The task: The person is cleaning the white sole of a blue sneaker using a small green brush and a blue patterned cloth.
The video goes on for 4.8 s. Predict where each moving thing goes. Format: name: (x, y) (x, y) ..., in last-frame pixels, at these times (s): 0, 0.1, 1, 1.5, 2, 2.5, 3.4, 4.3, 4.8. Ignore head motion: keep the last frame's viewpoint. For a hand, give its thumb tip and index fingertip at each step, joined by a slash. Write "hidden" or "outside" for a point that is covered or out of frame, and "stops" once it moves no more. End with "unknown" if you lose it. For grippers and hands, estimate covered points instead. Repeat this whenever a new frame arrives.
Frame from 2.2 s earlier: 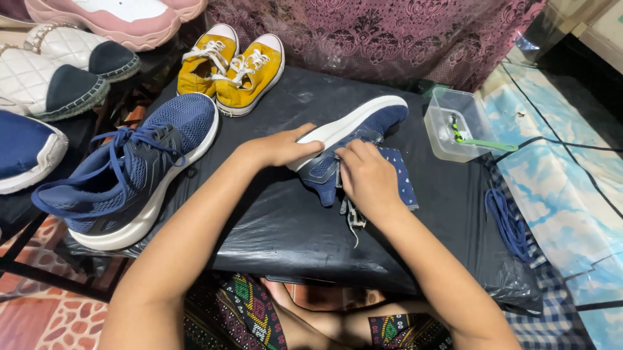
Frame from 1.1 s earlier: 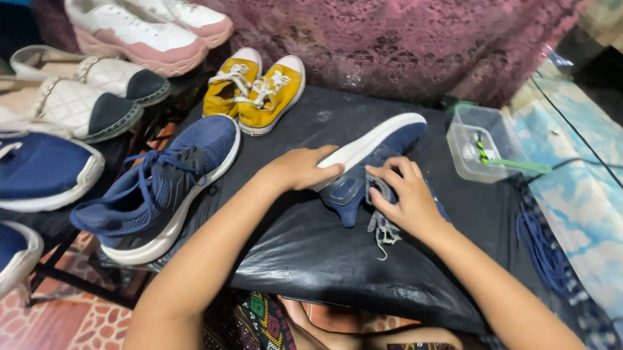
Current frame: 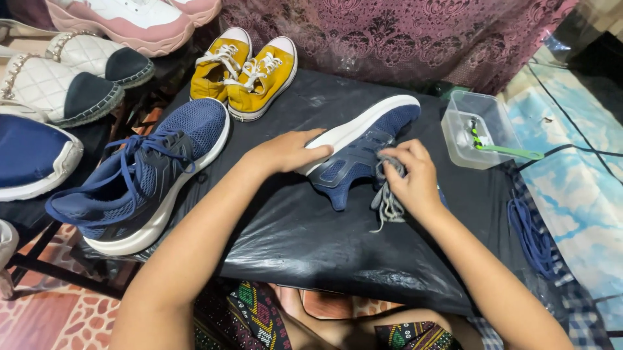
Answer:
blue sneaker without laces: (358, 147) (360, 147) (359, 149) (360, 155) stops
blue patterned cloth: (392, 192) (393, 196) (404, 186) (395, 196) (408, 186) (407, 177) (414, 186) (412, 178) (408, 181)
left hand: (332, 147)/(324, 131) (332, 148)/(325, 131) (332, 149)/(327, 133) (340, 156)/(330, 134) (345, 154)/(332, 135) (348, 155)/(336, 136) stops
right hand: (387, 163)/(382, 153) (378, 173)/(373, 164) (377, 166)/(370, 158) (388, 164)/(381, 153) (376, 160)/(369, 150) (358, 179)/(350, 168) (391, 146)/(389, 139) (353, 176)/(351, 166) (350, 179)/(347, 174)

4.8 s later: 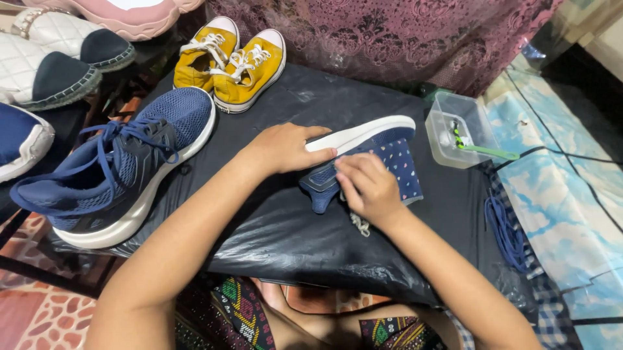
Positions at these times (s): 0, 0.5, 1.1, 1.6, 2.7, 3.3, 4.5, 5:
blue sneaker without laces: (352, 151) (353, 149) (353, 148) (352, 155) (354, 159) (351, 154) (352, 165) (351, 159)
blue patterned cloth: (396, 175) (401, 175) (400, 174) (410, 179) (407, 201) (431, 168) (397, 173) (428, 147)
left hand: (337, 151)/(327, 132) (335, 149)/(327, 132) (334, 149)/(326, 131) (333, 148)/(324, 130) (328, 147)/(323, 135) (322, 141)/(323, 137) (335, 153)/(332, 136) (324, 142)/(320, 136)
right hand: (339, 172)/(336, 167) (343, 164)/(342, 160) (341, 167)/(339, 163) (365, 158)/(372, 138) (364, 176)/(372, 173) (474, 124)/(464, 143) (393, 159)/(412, 132) (464, 129)/(475, 136)

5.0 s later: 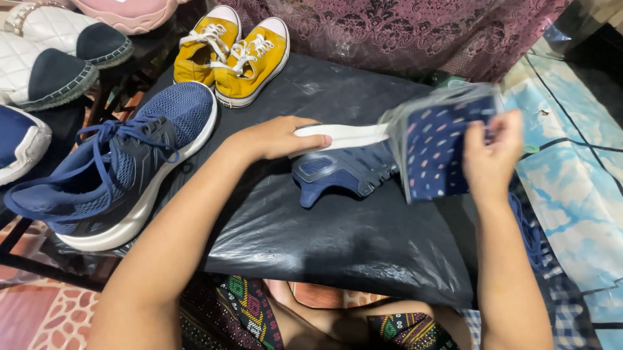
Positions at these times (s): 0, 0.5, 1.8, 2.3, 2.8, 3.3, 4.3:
blue patterned cloth: (440, 144) (405, 173) (399, 214) (411, 221) (400, 224) (390, 225) (406, 208)
left hand: (329, 140)/(326, 133) (336, 143)/(326, 130) (326, 138)/(319, 127) stops
right hand: (479, 125)/(491, 132) (395, 155)/(402, 151) (387, 171)/(378, 161) (405, 171)/(403, 162) (390, 178)/(382, 169) (377, 178)/(369, 169) (412, 159)/(407, 153)

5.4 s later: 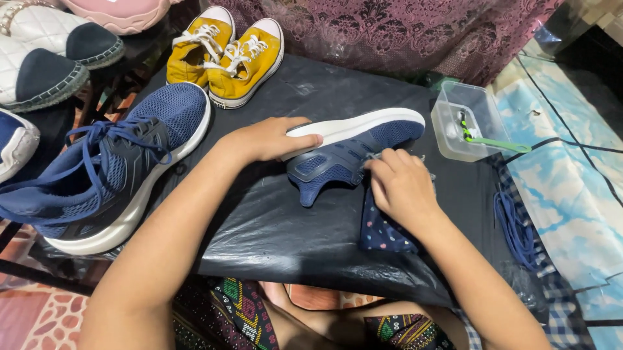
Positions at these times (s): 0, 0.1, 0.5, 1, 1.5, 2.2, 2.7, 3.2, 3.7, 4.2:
blue patterned cloth: (386, 219) (382, 222) (381, 218) (385, 208) (387, 205) (381, 211) (374, 225) (384, 234) (373, 225) (387, 231)
left hand: (320, 136)/(311, 127) (317, 134)/(308, 126) (319, 135)/(309, 126) (323, 138)/(311, 126) (318, 137)/(310, 129) (311, 132)/(304, 131) (314, 134)/(305, 126) (304, 128)/(299, 127) (311, 138)/(305, 137) (314, 139)/(306, 135)
right hand: (374, 172)/(369, 167) (369, 175)/(362, 172) (373, 169)/(369, 165) (383, 161)/(378, 154) (390, 156)/(385, 150) (381, 161)/(376, 156) (360, 180)/(354, 174) (370, 187)/(367, 186) (361, 178)/(358, 172) (385, 176)/(382, 177)

